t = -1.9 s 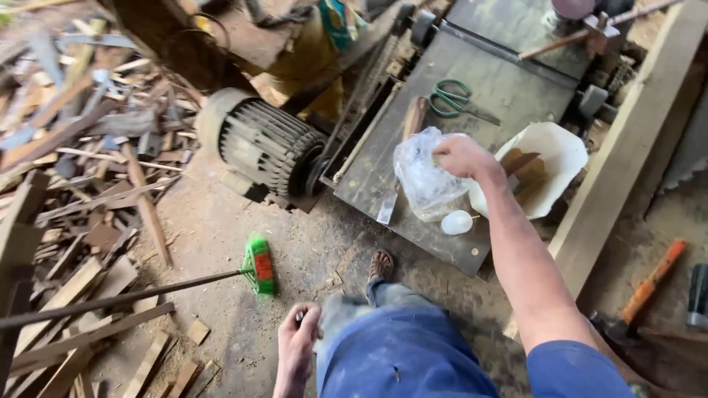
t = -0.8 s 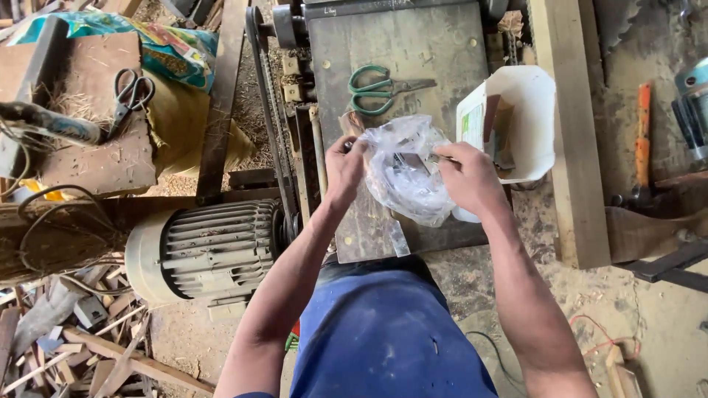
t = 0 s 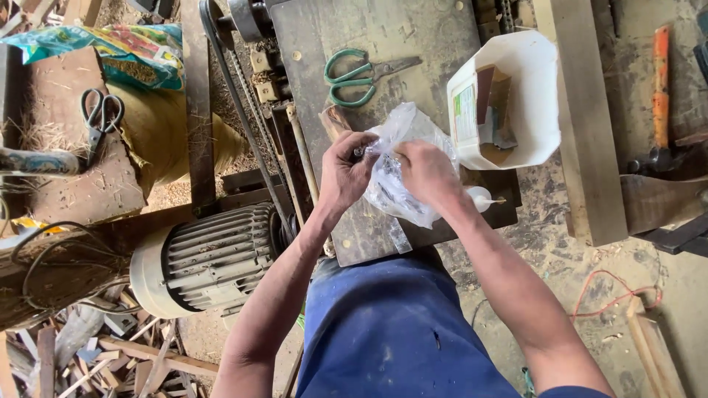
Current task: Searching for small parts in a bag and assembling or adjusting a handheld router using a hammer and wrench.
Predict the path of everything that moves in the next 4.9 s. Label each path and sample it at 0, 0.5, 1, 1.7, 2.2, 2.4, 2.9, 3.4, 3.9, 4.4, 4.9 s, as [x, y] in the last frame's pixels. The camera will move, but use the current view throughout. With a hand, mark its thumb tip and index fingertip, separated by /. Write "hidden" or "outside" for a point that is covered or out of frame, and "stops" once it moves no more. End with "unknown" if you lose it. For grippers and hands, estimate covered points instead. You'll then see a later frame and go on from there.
translucent plastic bag of hardware: [405, 166] [402, 160] [415, 166] [422, 168] [410, 167] [405, 162] [409, 169] [425, 178] [430, 171] [423, 152] [394, 160]
small dark metal part: [357, 153] [342, 143] [378, 145] [370, 98] hidden hidden hidden [379, 102] [384, 122] [446, 215] hidden
left hand: [379, 147]/[378, 139] [364, 129]/[363, 128] [406, 149]/[407, 139] [382, 106]/[388, 105] [383, 126]/[379, 126] [395, 130]/[385, 134] [397, 112]/[402, 106] [406, 111]/[408, 110] [420, 126]/[423, 121] [473, 224]/[479, 214] [423, 209]/[426, 195]
right hand: [398, 159]/[393, 156] [422, 186]/[412, 176] [449, 197]/[433, 173] [487, 189]/[468, 166] [429, 170]/[401, 138] [409, 165]/[408, 165] [413, 180]/[420, 195] [465, 207]/[457, 207] [469, 147]/[470, 157] [445, 80]/[442, 95] [393, 155]/[406, 168]

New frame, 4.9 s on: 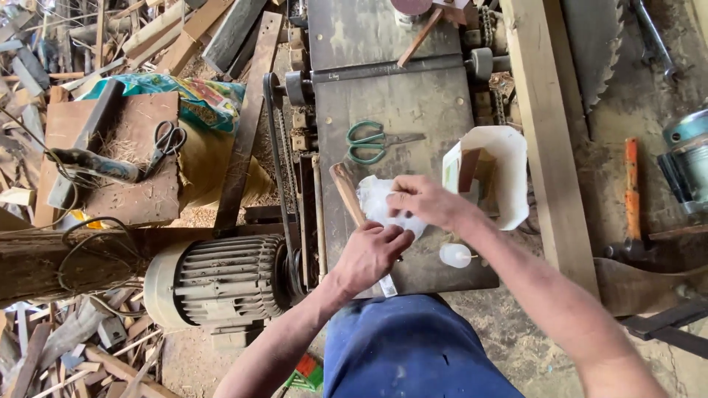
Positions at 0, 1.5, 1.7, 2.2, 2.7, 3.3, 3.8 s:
left hand: [406, 251]/[409, 239] [413, 205]/[415, 202] [406, 205]/[413, 194] [390, 216]/[395, 214] [368, 244]/[370, 244] [398, 206]/[400, 201] [411, 200]/[414, 201]
right hand: [383, 199]/[393, 211] [407, 214]/[415, 226] [414, 212]/[426, 226] [411, 208]/[422, 216] [417, 182]/[421, 190] [394, 218]/[406, 219] [402, 210]/[403, 218]

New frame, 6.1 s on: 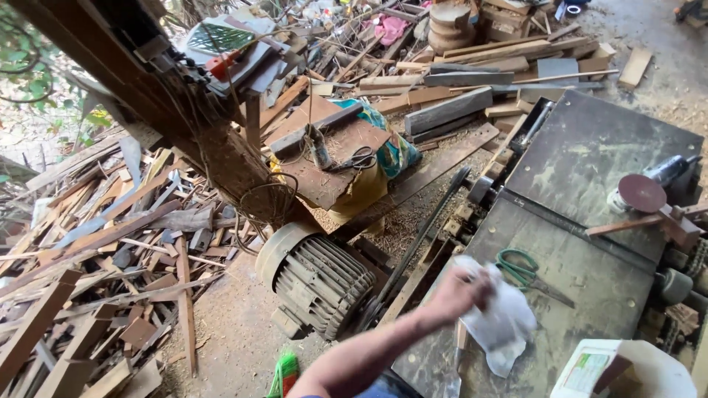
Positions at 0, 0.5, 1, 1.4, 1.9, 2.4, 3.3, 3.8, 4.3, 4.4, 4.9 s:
translucent plastic bag of hardware: [498, 318] [374, 158] [341, 137] [388, 144] [517, 327] [515, 362] [518, 360] [513, 353] stops
small dark metal part: hidden hidden hidden hidden hidden [506, 315] [483, 324] hidden hidden hidden hidden
left hand: [492, 273]/[496, 294] [371, 149]/[373, 155] [322, 126]/[328, 124] [375, 126]/[379, 132] [531, 285]/[528, 296] [519, 340]/[534, 338] [494, 337]/[508, 338] [502, 367]/[502, 364] [505, 366]/[506, 362] [504, 366]/[506, 363] [511, 367]/[508, 362]

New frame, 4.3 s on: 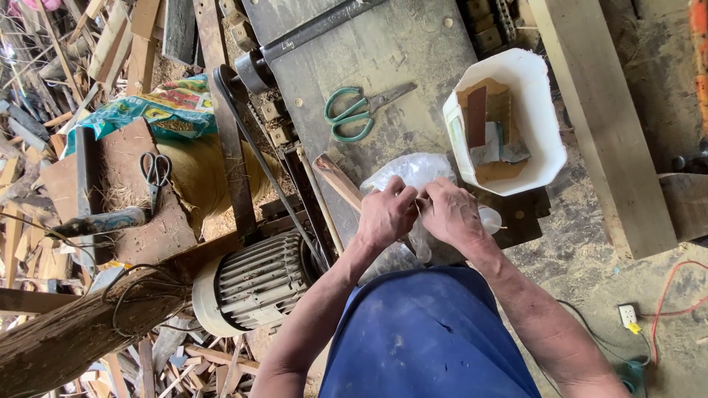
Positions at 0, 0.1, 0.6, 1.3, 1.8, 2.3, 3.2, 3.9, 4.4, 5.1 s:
translucent plastic bag of hardware: [409, 180] [410, 180] [407, 181] [412, 189] [408, 190] [420, 193] [409, 193] [407, 194] [410, 189] [416, 202]
small dark metal part: hidden hidden hidden [386, 201] [380, 214] [388, 188] hidden hidden hidden hidden
left hand: [412, 204]/[409, 203] [411, 205]/[409, 204] [414, 202]/[408, 203] [407, 203]/[406, 201] [393, 236]/[402, 233] [394, 187]/[396, 180] [384, 222]/[399, 207] [357, 225]/[367, 213] [376, 213]/[380, 194] [395, 253]/[395, 260]
right hand: [417, 200]/[425, 201] [417, 196]/[425, 199] [420, 197]/[427, 202] [426, 189]/[429, 195] [421, 208]/[419, 199] [440, 194]/[431, 188] [466, 203]/[445, 202] [465, 225]/[461, 219] [482, 210]/[484, 210] [492, 208]/[499, 206]

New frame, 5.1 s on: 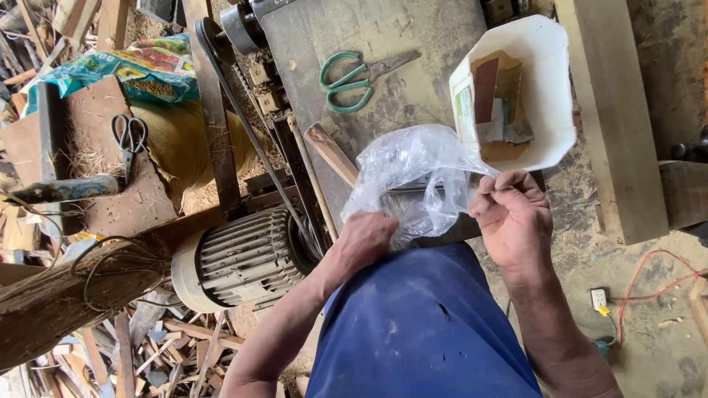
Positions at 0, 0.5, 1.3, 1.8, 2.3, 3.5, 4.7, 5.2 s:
translucent plastic bag of hardware: [412, 180] [408, 175] [412, 177] [415, 164] [417, 164] [409, 154] [410, 168] [410, 168]
metal hinge: hidden hidden hidden [414, 150] [420, 148] [417, 138] [387, 166] [482, 175]
left hand: [386, 233]/[386, 240] [401, 192]/[403, 195] [423, 156]/[430, 144] [403, 136]/[399, 137] [415, 144]/[409, 158] [402, 145]/[409, 143] [373, 163]/[372, 166] [451, 209]/[453, 195]
right hand: [492, 188]/[500, 186] [442, 213]/[443, 181] [466, 189]/[451, 165] [483, 185]/[469, 159] [485, 186]/[469, 160] [422, 169]/[423, 157] [411, 181]/[415, 176] [473, 147]/[480, 145]

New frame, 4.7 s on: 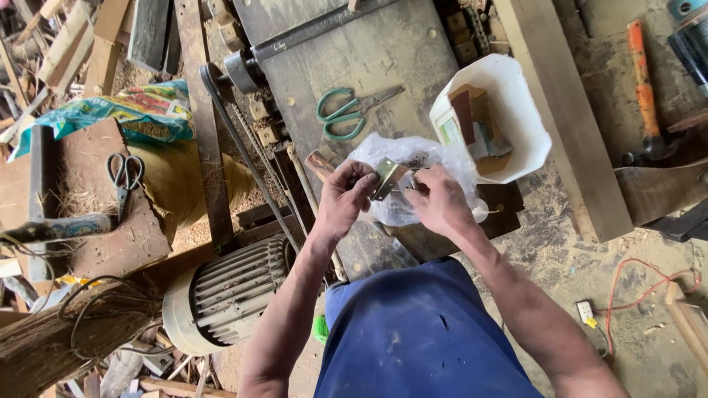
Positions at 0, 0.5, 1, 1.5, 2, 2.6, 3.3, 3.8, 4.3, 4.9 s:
translucent plastic bag of hardware: [407, 177] [407, 177] [407, 177] [400, 180] [405, 185] [382, 169] [383, 185] [384, 174] [386, 178] [386, 183]
metal hinge: [388, 178] [476, 174] [468, 148] [463, 131] [463, 131] hidden hidden hidden hidden hidden
small dark metal part: hidden hidden [351, 194] hidden hidden [426, 218] hidden hidden hidden hidden
left hand: [377, 175]/[376, 177] [453, 203]/[454, 190] [371, 180]/[369, 173] [355, 208]/[355, 197] [347, 207]/[345, 208] [447, 221]/[453, 220] [387, 157]/[386, 167] [398, 179]/[396, 174] [386, 231]/[381, 221] [394, 162]/[391, 157]
right hand: [409, 193]/[411, 188] [465, 151]/[470, 150] [464, 126]/[460, 107] [442, 206]/[438, 207] [475, 203]/[472, 212] [403, 145]/[418, 154] [398, 177]/[411, 183] [395, 156]/[413, 165] [382, 141]/[390, 145] [398, 179]/[412, 185]

